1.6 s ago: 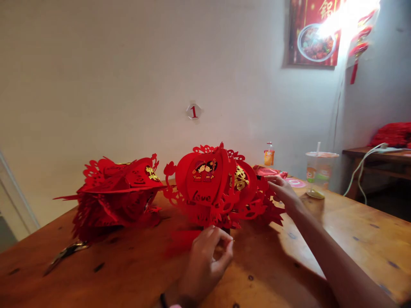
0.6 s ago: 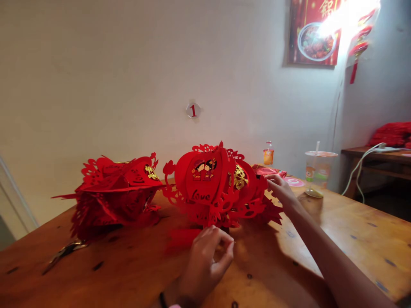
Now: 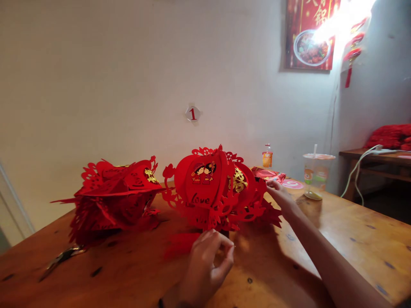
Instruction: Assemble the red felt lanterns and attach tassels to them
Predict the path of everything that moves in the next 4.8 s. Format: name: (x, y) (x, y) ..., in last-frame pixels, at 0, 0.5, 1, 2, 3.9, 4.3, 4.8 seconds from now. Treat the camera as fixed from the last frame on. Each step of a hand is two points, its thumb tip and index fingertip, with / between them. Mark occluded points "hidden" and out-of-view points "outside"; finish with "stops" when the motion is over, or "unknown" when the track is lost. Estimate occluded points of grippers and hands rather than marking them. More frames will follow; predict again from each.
red felt lantern with heart panels: (215, 188) (215, 188) (215, 188) (215, 188) (215, 188) (205, 188) (199, 186)
left hand: (229, 248)/(230, 253) (227, 240)/(226, 246) (229, 234)/(226, 240) (231, 237)/(231, 245) (213, 228)/(206, 231) (211, 224)/(205, 223) (191, 212)/(192, 218)
right hand: (262, 186)/(264, 187) (280, 180)/(282, 181) (231, 237)/(227, 237) (231, 240)/(228, 236) unknown

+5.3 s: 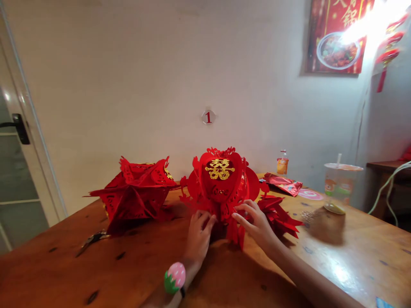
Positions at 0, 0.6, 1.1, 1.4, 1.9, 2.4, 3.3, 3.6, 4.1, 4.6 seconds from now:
red felt tassel: (239, 235) (236, 241) (239, 246) (244, 249) (245, 251) (242, 246) (238, 249) (236, 249) (249, 237) (249, 237)
left hand: (213, 215)/(214, 223) (224, 222)/(226, 219) (224, 224)/(226, 224) (224, 225)/(225, 226) (226, 227)/(224, 229) (225, 223)/(227, 225) (227, 224)/(226, 225) (226, 224)/(222, 222) (236, 234)/(235, 234) (243, 248)/(246, 249)
right hand: (234, 213)/(233, 212) (230, 222)/(230, 220) (229, 223)/(230, 226) (229, 222)/(230, 227) (230, 225)/(230, 228) (232, 226)/(233, 230) (228, 231)/(228, 229) (228, 231)/(227, 227) (256, 209)/(256, 203) (283, 186)/(287, 181)

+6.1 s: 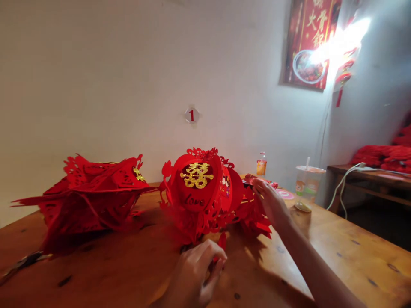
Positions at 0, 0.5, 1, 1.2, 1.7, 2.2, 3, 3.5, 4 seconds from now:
left hand: (219, 259)/(224, 261) (220, 259)/(224, 263) (210, 236)/(199, 230) (207, 232)/(196, 229) (212, 233)/(201, 231) (209, 232)/(201, 230) (210, 234)/(199, 234) (211, 233)/(205, 236) (215, 238)/(209, 243)
right hand: (264, 182)/(257, 179) (271, 183)/(268, 182) (210, 240)/(204, 237) (211, 237)/(203, 232) (210, 244)/(210, 239) (210, 240)/(207, 230) (212, 236)/(209, 234) (240, 213)/(237, 211) (291, 205)/(292, 207)

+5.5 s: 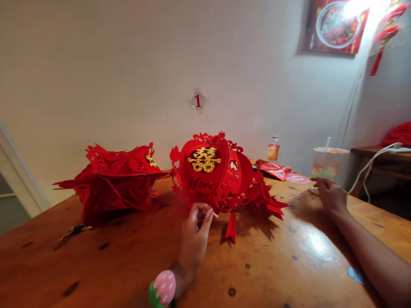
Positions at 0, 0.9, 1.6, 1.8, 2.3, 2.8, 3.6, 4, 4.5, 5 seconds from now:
red felt lantern with heart panels: (211, 173) (201, 171) (210, 175) (215, 175) stops
red felt tassel: (231, 228) (219, 213) hidden hidden hidden hidden hidden hidden hidden hidden
red felt tassel: hidden hidden hidden hidden (240, 225) (241, 230) (243, 239) (242, 246) stops
narrow folded red felt tassel: hidden hidden hidden (288, 215) (328, 229) stops
wide folded red felt tassel: hidden hidden hidden (307, 217) (359, 238) stops
left hand: (215, 212)/(213, 214) (208, 214)/(206, 192) (215, 215)/(212, 193) (215, 215)/(209, 190) (211, 215)/(213, 201) (219, 216)/(218, 219) (216, 214)/(216, 210) (217, 217)/(212, 207) (215, 218)/(209, 214) (216, 215)/(209, 214)
right hand: (319, 177)/(311, 176) (232, 203)/(226, 191) (232, 199)/(232, 199) (229, 192)/(232, 194) (229, 202)/(232, 208) (218, 225)/(219, 226) (221, 215)/(221, 216) (219, 219)/(215, 212) (217, 219)/(219, 217) (221, 216)/(222, 214)

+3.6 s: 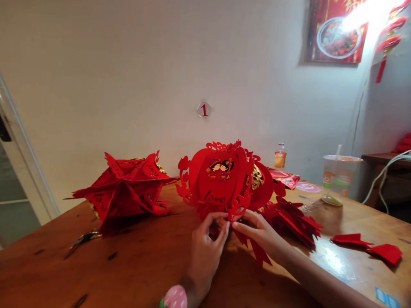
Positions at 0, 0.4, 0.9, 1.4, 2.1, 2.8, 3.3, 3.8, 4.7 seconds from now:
left hand: (228, 224)/(227, 220) (229, 227)/(223, 216) (227, 227)/(221, 224) (228, 225)/(221, 223) (230, 223)/(222, 221) (227, 221)/(218, 219) (234, 226)/(225, 225) (235, 228)/(226, 228) (234, 226)/(224, 225)
right hand: (233, 224)/(233, 226) (231, 229)/(227, 221) (229, 229)/(231, 227) (233, 226)/(233, 224) (236, 222)/(236, 225) (233, 229)/(235, 220) (248, 227)/(248, 226) unknown

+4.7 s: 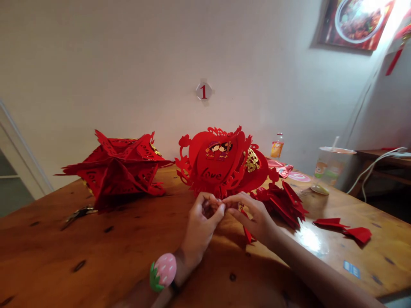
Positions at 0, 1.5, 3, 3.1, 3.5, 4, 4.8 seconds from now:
left hand: (225, 206)/(216, 205) (234, 211)/(217, 211) (223, 203)/(217, 208) stops
right hand: (229, 211)/(223, 205) (237, 213)/(234, 209) (296, 187)/(296, 188) (295, 188)/(295, 188) (296, 184)/(299, 190) (296, 182)/(296, 181) (302, 188)/(303, 187)

